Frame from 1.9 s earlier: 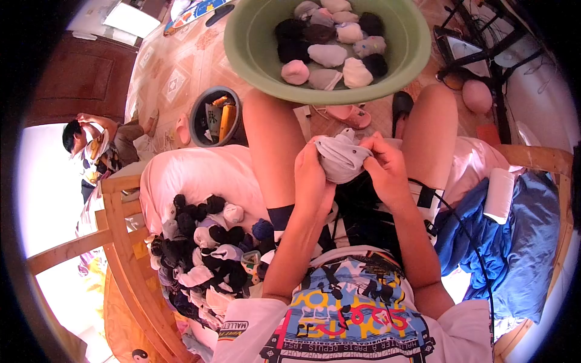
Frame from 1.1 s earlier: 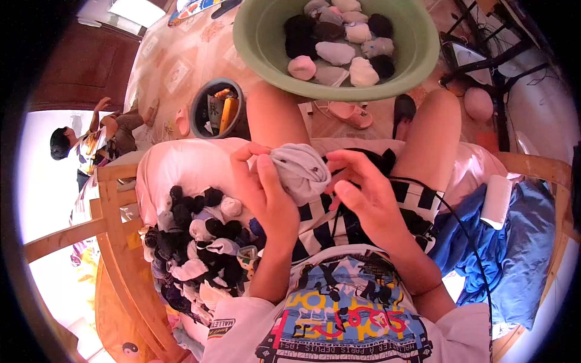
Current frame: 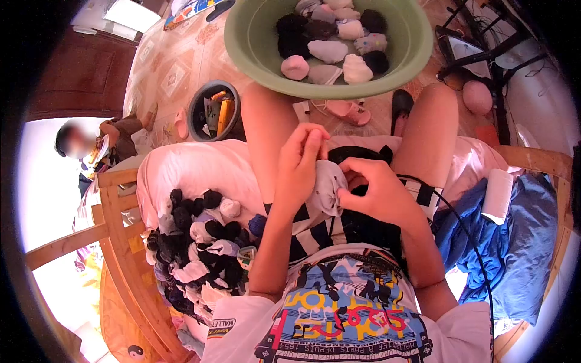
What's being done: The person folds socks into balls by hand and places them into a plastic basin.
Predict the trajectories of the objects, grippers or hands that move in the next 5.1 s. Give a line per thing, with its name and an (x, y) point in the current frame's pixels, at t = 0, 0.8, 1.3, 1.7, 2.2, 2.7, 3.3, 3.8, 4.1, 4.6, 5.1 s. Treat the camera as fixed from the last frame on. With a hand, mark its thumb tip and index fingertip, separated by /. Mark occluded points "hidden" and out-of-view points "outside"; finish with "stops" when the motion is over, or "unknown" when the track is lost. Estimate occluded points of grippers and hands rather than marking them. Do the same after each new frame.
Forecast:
light grey dotted socks: (329, 187) (349, 155) (332, 159) (331, 176) (333, 163) (313, 163) (323, 183) (316, 171) (315, 153) (322, 170) (325, 169)
left hand: (318, 133)/(327, 138) (339, 162)/(339, 143) (305, 145)/(319, 141) (315, 153)/(326, 154) (315, 144)/(322, 144) (299, 151)/(308, 143) (315, 151)/(327, 157) (284, 137)/(291, 136) (335, 166)/(302, 133) (327, 176)/(320, 146) (319, 169)/(320, 152)
right hand: (339, 193)/(338, 178) (361, 161)/(355, 146) (349, 156)/(336, 147) (347, 162)/(336, 166) (356, 150)/(346, 142) (326, 173)/(333, 152) (351, 156)/(359, 144) (335, 154)/(334, 145) (337, 155)/(330, 151) (332, 181)/(332, 139) (334, 179)/(328, 155)

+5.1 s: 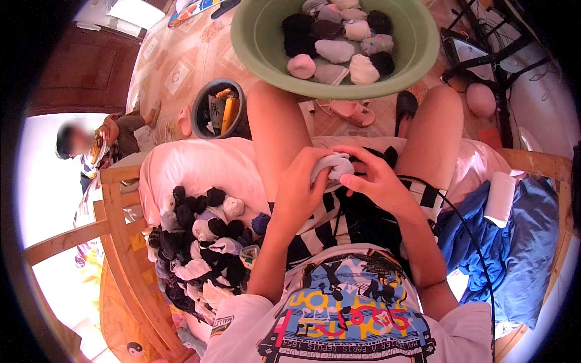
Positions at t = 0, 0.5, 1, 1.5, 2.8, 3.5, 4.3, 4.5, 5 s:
light grey dotted socks: (332, 169) (342, 159) (340, 151) (353, 152) (360, 171) (379, 53) (349, 31) (345, 40) (346, 41)
left hand: (326, 168)/(327, 151) (337, 168)/(335, 145) (333, 150)/(330, 136) (353, 172)/(343, 139) (356, 172)/(358, 149) (335, 158)/(328, 143) (311, 156)/(312, 151) (309, 156)/(308, 151) (218, 178)/(205, 173)
right hand: (341, 179)/(335, 155) (350, 162)/(349, 145) (347, 159)/(345, 144) (357, 152)/(361, 142) (371, 170)/(356, 155) (385, 64)/(383, 35) (353, 39)/(353, 22) (352, 44)/(348, 25) (333, 44)/(331, 36)

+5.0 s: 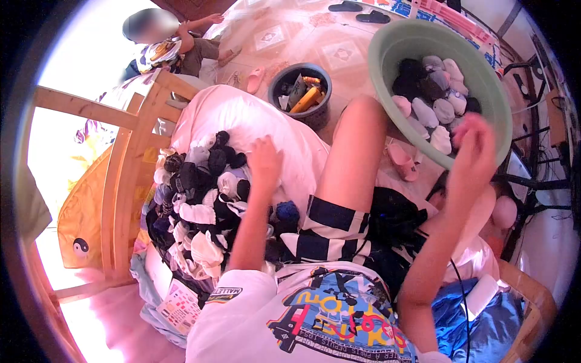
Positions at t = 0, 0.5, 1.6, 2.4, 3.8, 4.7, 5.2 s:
pair of black socks: (238, 161) (267, 151) (399, 185) (384, 196) (412, 187) (387, 150) (372, 171)
left hand: (280, 150)/(271, 138) (272, 153)/(261, 138) (387, 199)/(397, 167) (377, 172)/(391, 159) (371, 155)/(374, 136) (352, 151)/(343, 134) (362, 177)/(377, 166)
right hand: (464, 127)/(465, 120) (351, 197)/(349, 191) (401, 210)/(424, 174) (408, 204)/(400, 173) (450, 205)/(441, 182) (447, 206)/(439, 176) (421, 203)/(429, 200)

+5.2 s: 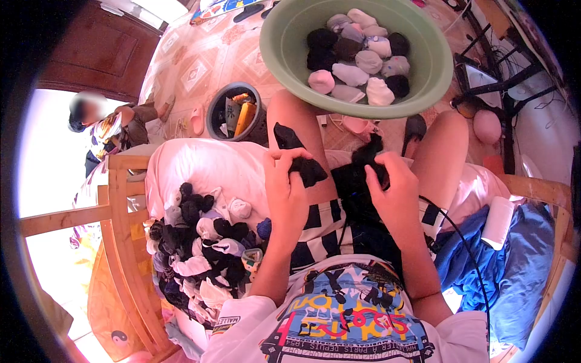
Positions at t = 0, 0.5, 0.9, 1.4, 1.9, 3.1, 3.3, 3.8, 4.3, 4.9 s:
pair of black socks: (304, 163) (335, 175) (349, 181) (360, 183) (362, 171) (354, 164) (354, 172) (355, 168) (346, 189) (352, 183)
left hand: (294, 175)/(303, 157) (288, 170)/(281, 152) (312, 177)/(299, 163) (341, 182)/(331, 170) (358, 192)/(354, 165) (354, 172)/(348, 148) (372, 193)/(357, 158) (347, 175)/(343, 156) (313, 164)/(349, 163) (329, 157)/(349, 155)
right hand: (369, 170)/(376, 163) (392, 170)/(375, 154) (385, 189)/(396, 162) (372, 205)/(387, 178) (373, 180)/(376, 162) (372, 183)/(379, 156) (370, 180)/(372, 167) (371, 180)/(366, 175) (379, 173)/(367, 172) (365, 198)/(368, 173)

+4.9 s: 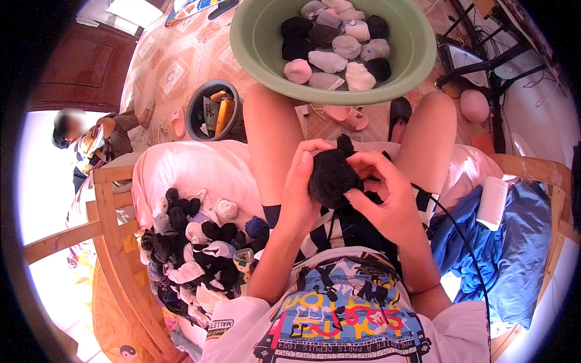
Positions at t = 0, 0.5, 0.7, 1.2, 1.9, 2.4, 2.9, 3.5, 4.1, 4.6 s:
pair of black socks: (333, 177) (348, 152) (347, 155) (331, 166) (330, 176) (346, 159) (333, 157) (332, 165) (342, 168) (350, 179)
left hand: (305, 150)/(328, 147) (342, 170)/(334, 144) (334, 167)/(333, 147) (307, 153)/(328, 147) (296, 164)/(332, 157) (350, 183)/(325, 139) (341, 174)/(316, 137) (308, 156)/(324, 147) (315, 142)/(344, 150) (334, 148)/(350, 162)
right hand: (349, 192)/(349, 164) (357, 172)/(359, 160) (352, 176)/(351, 169) (359, 155)/(353, 160) (355, 155)/(347, 157) (369, 147)/(364, 142) (358, 170)/(358, 152) (363, 164)/(351, 166) (365, 153)/(357, 160) (374, 149)/(360, 157)

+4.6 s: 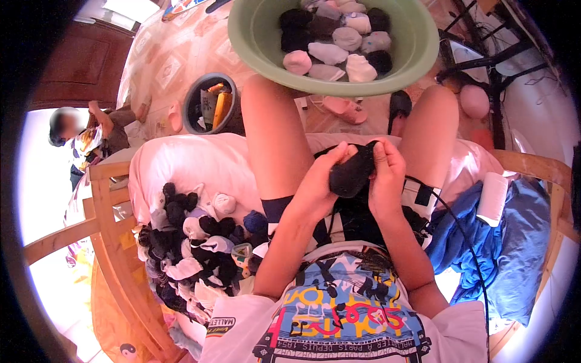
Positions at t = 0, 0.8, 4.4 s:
pair of black socks: (351, 172) (340, 157) (377, 0)
left hand: (335, 140)/(352, 154) (344, 156)/(336, 134) (215, 329)/(156, 340)
right hand: (376, 141)/(362, 150) (351, 165)/(353, 161) (369, 7)/outside

